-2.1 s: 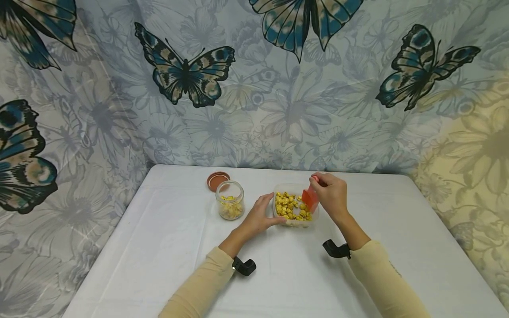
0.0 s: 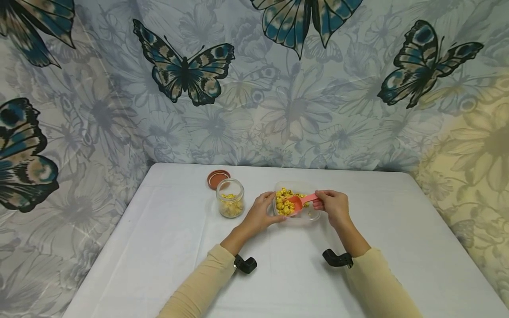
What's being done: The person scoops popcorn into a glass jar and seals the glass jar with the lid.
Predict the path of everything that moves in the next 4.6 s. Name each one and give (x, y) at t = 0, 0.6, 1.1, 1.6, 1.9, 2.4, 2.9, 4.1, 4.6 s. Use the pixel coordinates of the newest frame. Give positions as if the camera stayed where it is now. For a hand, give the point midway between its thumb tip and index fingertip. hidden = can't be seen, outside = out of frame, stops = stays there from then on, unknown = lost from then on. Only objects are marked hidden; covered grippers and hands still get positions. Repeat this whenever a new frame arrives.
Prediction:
pink plastic scoop: (297, 204) (297, 204) (302, 201) (303, 199) (304, 200) (305, 198) (305, 198) (304, 193) (301, 189)
right hand: (324, 192) (323, 191) (330, 192) (332, 194) (333, 194) (334, 193) (335, 192) (333, 185) (332, 180)

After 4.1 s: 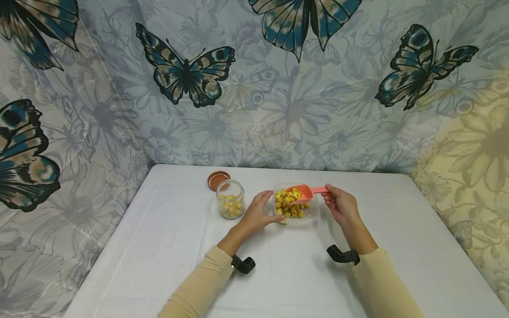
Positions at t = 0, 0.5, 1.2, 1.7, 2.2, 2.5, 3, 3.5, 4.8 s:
pink plastic scoop: (303, 193) (301, 189) (295, 184) (291, 182) (282, 180) (276, 179) (269, 179) (265, 179) (255, 183)
right hand: (332, 186) (331, 181) (327, 176) (321, 173) (313, 170) (307, 169) (300, 170) (296, 170) (287, 172)

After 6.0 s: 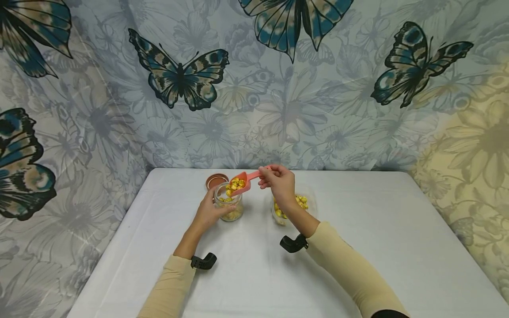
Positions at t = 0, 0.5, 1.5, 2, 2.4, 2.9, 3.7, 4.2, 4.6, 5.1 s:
pink plastic scoop: (243, 182) (240, 181) (243, 180) (245, 180) (248, 178) (249, 179) (255, 175) (262, 172) (269, 170) (278, 171)
left hand: (235, 196) (234, 196) (234, 196) (234, 196) (234, 195) (234, 195) (232, 194) (235, 191) (237, 189) (241, 186)
right hand: (270, 168) (260, 165) (268, 163) (273, 163) (277, 161) (280, 161) (286, 157) (295, 155) (303, 154) (313, 155)

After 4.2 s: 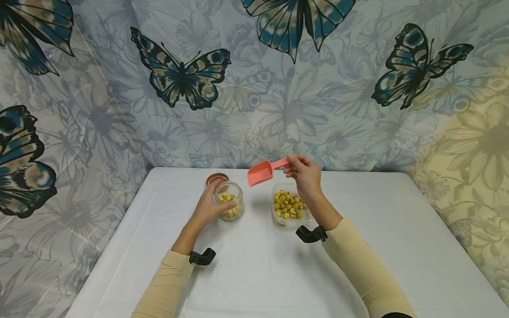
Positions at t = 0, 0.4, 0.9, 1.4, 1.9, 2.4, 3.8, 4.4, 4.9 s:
pink plastic scoop: (262, 171) (270, 170) (279, 171) (288, 173) (297, 175) (303, 183) (303, 193) (296, 199) (294, 205)
left hand: (236, 190) (237, 189) (242, 185) (253, 186) (266, 188) (274, 195) unknown
right hand: (296, 155) (304, 155) (313, 156) (323, 158) (332, 161) (336, 167) (328, 179) (320, 184) (317, 191)

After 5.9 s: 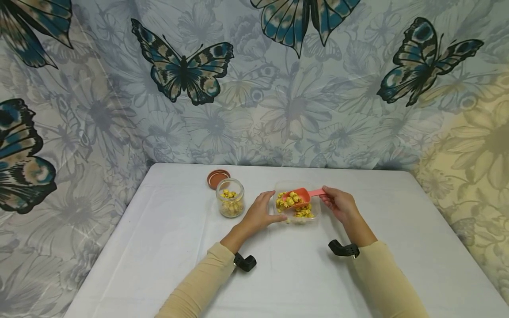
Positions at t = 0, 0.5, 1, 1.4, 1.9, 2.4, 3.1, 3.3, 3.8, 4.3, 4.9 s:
pink plastic scoop: (300, 197) (301, 197) (301, 195) (301, 194) (301, 192) (301, 190) (297, 185) (296, 183) (290, 179) (282, 174) (266, 176)
right hand: (330, 188) (330, 187) (331, 187) (332, 186) (332, 185) (332, 182) (330, 177) (328, 175) (323, 171) (315, 165) (300, 166)

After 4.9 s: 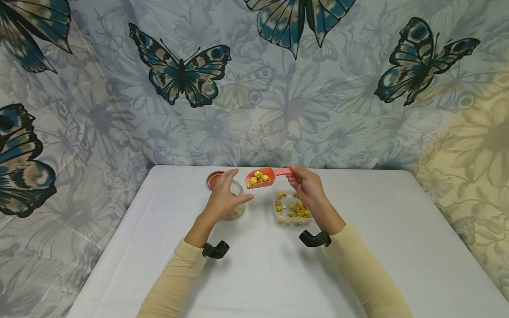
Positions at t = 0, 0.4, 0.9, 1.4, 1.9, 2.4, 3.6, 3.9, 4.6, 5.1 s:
pink plastic scoop: (265, 177) (258, 178) (255, 180) (254, 180) (251, 179) (249, 178) (246, 177) (246, 178) (258, 175) (274, 178)
left hand: (253, 182) (246, 184) (240, 189) (236, 191) stops
right hand: (298, 166) (291, 168) (287, 169) (286, 170) (283, 169) (277, 164) (269, 160) (270, 159) (288, 159) (308, 163)

